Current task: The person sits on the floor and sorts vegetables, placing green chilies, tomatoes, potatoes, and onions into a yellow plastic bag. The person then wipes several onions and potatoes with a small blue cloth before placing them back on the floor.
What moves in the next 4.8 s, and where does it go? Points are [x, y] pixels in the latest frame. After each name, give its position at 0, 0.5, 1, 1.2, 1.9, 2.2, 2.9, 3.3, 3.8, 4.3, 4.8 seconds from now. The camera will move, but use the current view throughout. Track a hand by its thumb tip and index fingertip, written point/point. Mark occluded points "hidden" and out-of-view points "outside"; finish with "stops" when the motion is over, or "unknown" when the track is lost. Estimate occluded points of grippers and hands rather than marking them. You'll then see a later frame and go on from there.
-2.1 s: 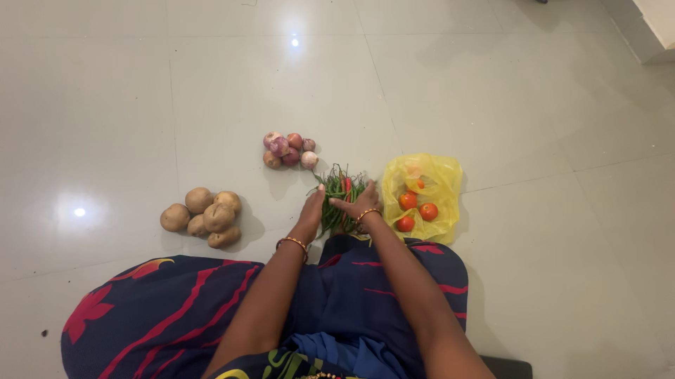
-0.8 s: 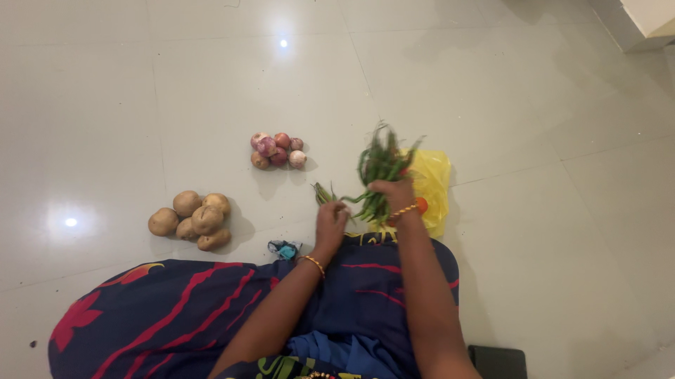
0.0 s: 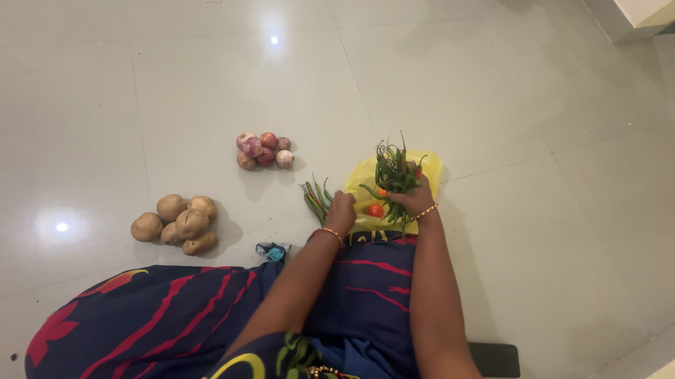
yellow plastic bag: [385, 195] [366, 190] [367, 193] [367, 190] [374, 202] [374, 200] [383, 185] [381, 191] [404, 175] [383, 191] [383, 191]
large bunch of green chilies: [397, 179] [416, 169] [432, 170] [438, 169] [372, 176] [375, 192] [380, 204] [382, 211] [389, 192] stops
small bunch of green chilies: [316, 200] [316, 200] [316, 200] [316, 200] [316, 200] [316, 200] [316, 200] [316, 200] [316, 200] [318, 214] [306, 197]
left hand: [350, 203]/[354, 199] [349, 210]/[352, 192] [342, 202]/[342, 203] [349, 190]/[355, 184] [361, 198]/[336, 156] [363, 199]/[353, 148] [361, 205]/[377, 159] [357, 202]/[375, 159] [352, 195]/[369, 179] [324, 180]/[340, 170] [213, 236]/[205, 218]
right hand: [389, 193]/[394, 170] [403, 181]/[410, 164] [417, 179]/[426, 155] [422, 176]/[435, 151] [369, 193]/[368, 161] [389, 202]/[378, 193] [365, 204]/[366, 178] [370, 188]/[369, 183] [426, 168]/[433, 169] [321, 233]/[319, 220] [313, 212]/[309, 191]

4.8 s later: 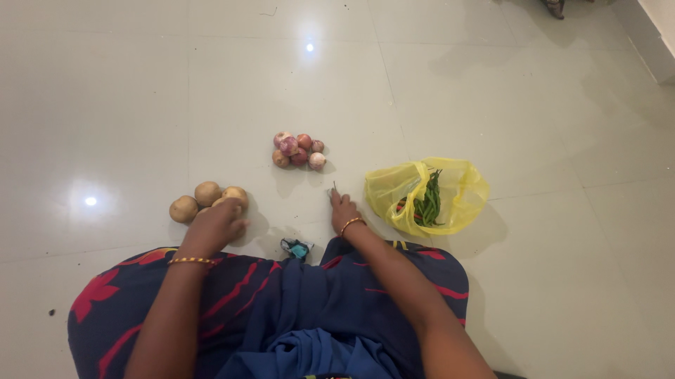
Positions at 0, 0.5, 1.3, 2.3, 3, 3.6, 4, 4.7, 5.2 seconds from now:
small bunch of green chilies: [335, 196] [381, 194] hidden hidden hidden hidden hidden hidden hidden
pair of brown potatoes: [234, 200] [234, 200] [234, 200] [262, 216] [274, 220] [294, 219] [455, 206] [406, 184] [406, 184]
pair of brown potatoes: [196, 201] [207, 191] [204, 198] [240, 200] [251, 209] [245, 214] [241, 218] stops
left hand: [245, 223]/[239, 205] [219, 197]/[205, 187] [208, 188]/[177, 190] [254, 215]/[241, 182] [257, 218]/[254, 191] [269, 217]/[260, 187] [412, 254]/[411, 234] [384, 180]/[397, 158] [369, 206]/[384, 174]
right hand: [337, 211]/[335, 191] [386, 214]/[378, 197] [295, 231]/[291, 198] [258, 248]/[256, 214] [281, 254]/[264, 223] [286, 241]/[280, 209] [478, 226]/[467, 185] [424, 188]/[439, 182] [438, 193]/[450, 185]

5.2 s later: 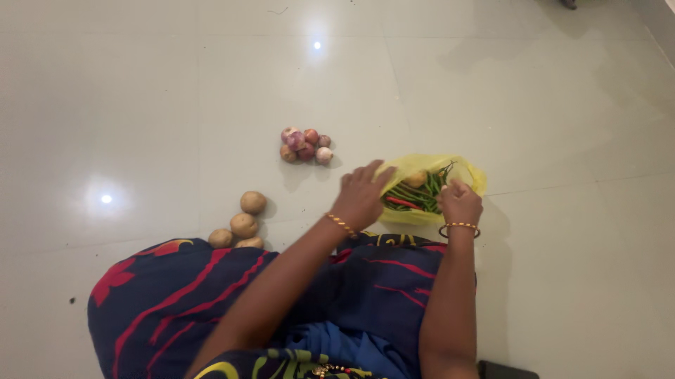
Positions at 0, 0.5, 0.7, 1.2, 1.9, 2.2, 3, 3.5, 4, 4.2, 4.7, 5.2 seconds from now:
yellow plastic bag: [427, 189] [409, 195] stops
pair of brown potatoes: [249, 214] [249, 214] [243, 222] [266, 227] [430, 185] [442, 187] hidden hidden hidden hidden hidden hidden
pair of brown potatoes: [235, 241] [235, 241] [213, 249] [226, 250] [305, 221] [428, 205] hidden hidden hidden hidden hidden hidden
handful of red onions: [309, 149] [309, 149] [309, 149] [309, 149] [309, 149] [309, 149] [309, 149] [298, 154] [292, 153] [295, 158] [296, 196] [285, 225]
handful of red onions: [289, 143] [289, 143] [289, 143] [289, 143] [289, 143] [289, 143] [289, 143] [289, 143] [289, 143] [289, 143] [281, 166] [283, 189]
left hand: [374, 201]/[389, 168] [236, 251]/[212, 226] [239, 253]/[219, 230] [255, 262]/[246, 232] [312, 213]/[322, 211] [422, 191]/[433, 199] [353, 214]/[352, 199] [258, 220]/[250, 212] [265, 219]/[253, 207] [275, 203]/[255, 174] [289, 174]/[285, 154] [286, 195]/[289, 179]
right hand: [445, 187]/[457, 179] [266, 236]/[248, 201] [254, 255]/[231, 216] [267, 251]/[261, 228] [466, 184]/[430, 173] [457, 178]/[429, 178] [426, 185]/[443, 177] [286, 183]/[286, 137] [285, 170]/[283, 137] [294, 172]/[286, 145] [287, 211]/[284, 188] [285, 245]/[276, 218]

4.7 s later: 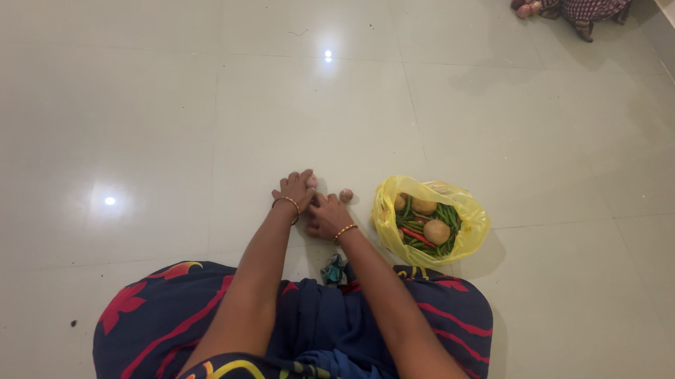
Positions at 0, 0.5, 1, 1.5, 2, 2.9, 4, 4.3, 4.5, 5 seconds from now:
yellow plastic bag: [430, 221] [430, 221] [430, 221] [430, 221] [430, 221] [439, 215] [456, 230] stops
handful of red onions: [321, 216] [310, 246] [303, 243] [434, 223] [442, 216] [458, 222] stops
handful of red onions: [307, 184] [306, 207] [280, 209] [363, 211] [412, 211] [415, 211] hidden hidden hidden hidden
small brownish onion: [346, 196] [346, 196] [346, 196] [346, 196] [346, 196] [346, 196] [371, 192] [367, 199] [354, 204] [296, 237]
left hand: [312, 192]/[309, 172] [308, 213]/[311, 197] [292, 206]/[278, 197] [375, 211]/[374, 200] [413, 214]/[408, 213] [394, 190]/[388, 188] [350, 204]/[362, 184] [350, 208]/[357, 197] [346, 209]/[343, 202] [296, 230]/[294, 227]
right hand: [310, 230]/[308, 206] [307, 265]/[299, 237] [303, 265]/[292, 241] [435, 220]/[419, 200] [449, 210]/[441, 206] [477, 224]/[509, 222] [528, 237]/[524, 248] [535, 231]/[544, 229] [539, 227]/[548, 227] [375, 238]/[369, 229]

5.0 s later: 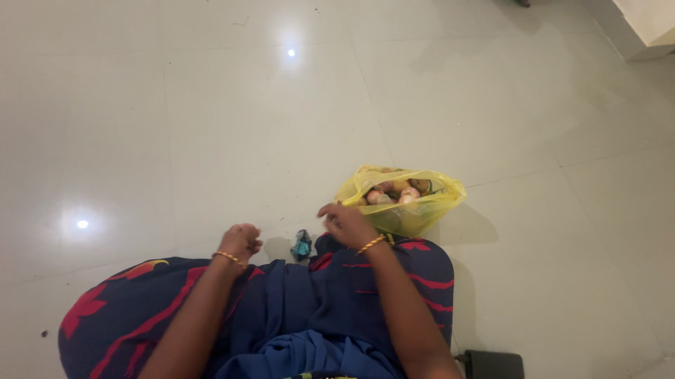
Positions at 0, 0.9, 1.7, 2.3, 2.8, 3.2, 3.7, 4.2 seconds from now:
small brownish onion: [249, 234] [279, 232] [278, 232] [276, 226] stops
small blue cloth: [302, 245] [287, 227] [283, 234] [282, 217] [287, 221] [283, 226] [286, 222] [284, 219]
left hand: [255, 229]/[253, 227] [288, 239]/[290, 224] [288, 237]/[290, 225] [280, 228]/[279, 217] [283, 228]/[284, 221] [284, 231]/[285, 217] [289, 231]/[286, 224] [291, 229]/[286, 224]
right hand: [327, 223]/[321, 215] [295, 233]/[287, 217] [295, 230]/[285, 222] [292, 230]/[286, 223] [296, 230]/[290, 222] [291, 230]/[286, 222] [296, 229]/[291, 221] [292, 226]/[291, 216]

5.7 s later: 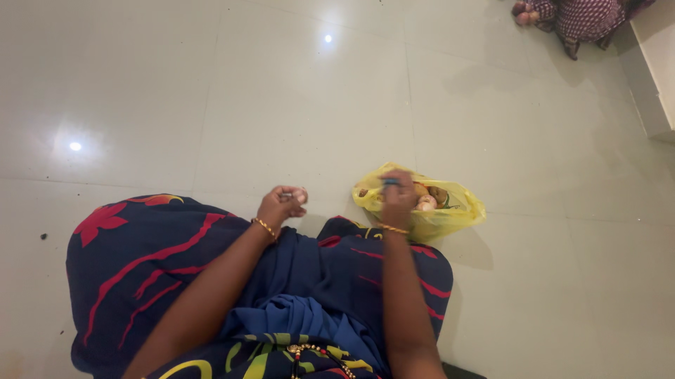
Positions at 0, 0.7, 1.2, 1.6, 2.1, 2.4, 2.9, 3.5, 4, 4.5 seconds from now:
small brownish onion: [299, 197] [273, 183] stops
pinkish red onion: hidden hidden [399, 195] [321, 196] [302, 204] [298, 200] [308, 203] [308, 200] [310, 205] [310, 205]
small blue cloth: [391, 182] [398, 193] [402, 200] [367, 208] [327, 198] [308, 196] [316, 196] stops
left hand: [302, 197]/[299, 192] [273, 189]/[270, 179] [276, 188]/[265, 164] [302, 193]/[303, 184] [309, 216]/[300, 198] [309, 212]/[302, 191] [315, 217]/[311, 193] [317, 210]/[305, 191] [316, 217]/[312, 193] [315, 217]/[311, 194]
right hand: [390, 184]/[385, 179] [390, 197]/[397, 190] [394, 199]/[406, 188] [347, 209]/[362, 185] [330, 202]/[329, 189] [318, 201]/[315, 190] [324, 200]/[320, 188] [321, 200]/[318, 189] [323, 199]/[322, 192] [324, 198]/[324, 192]

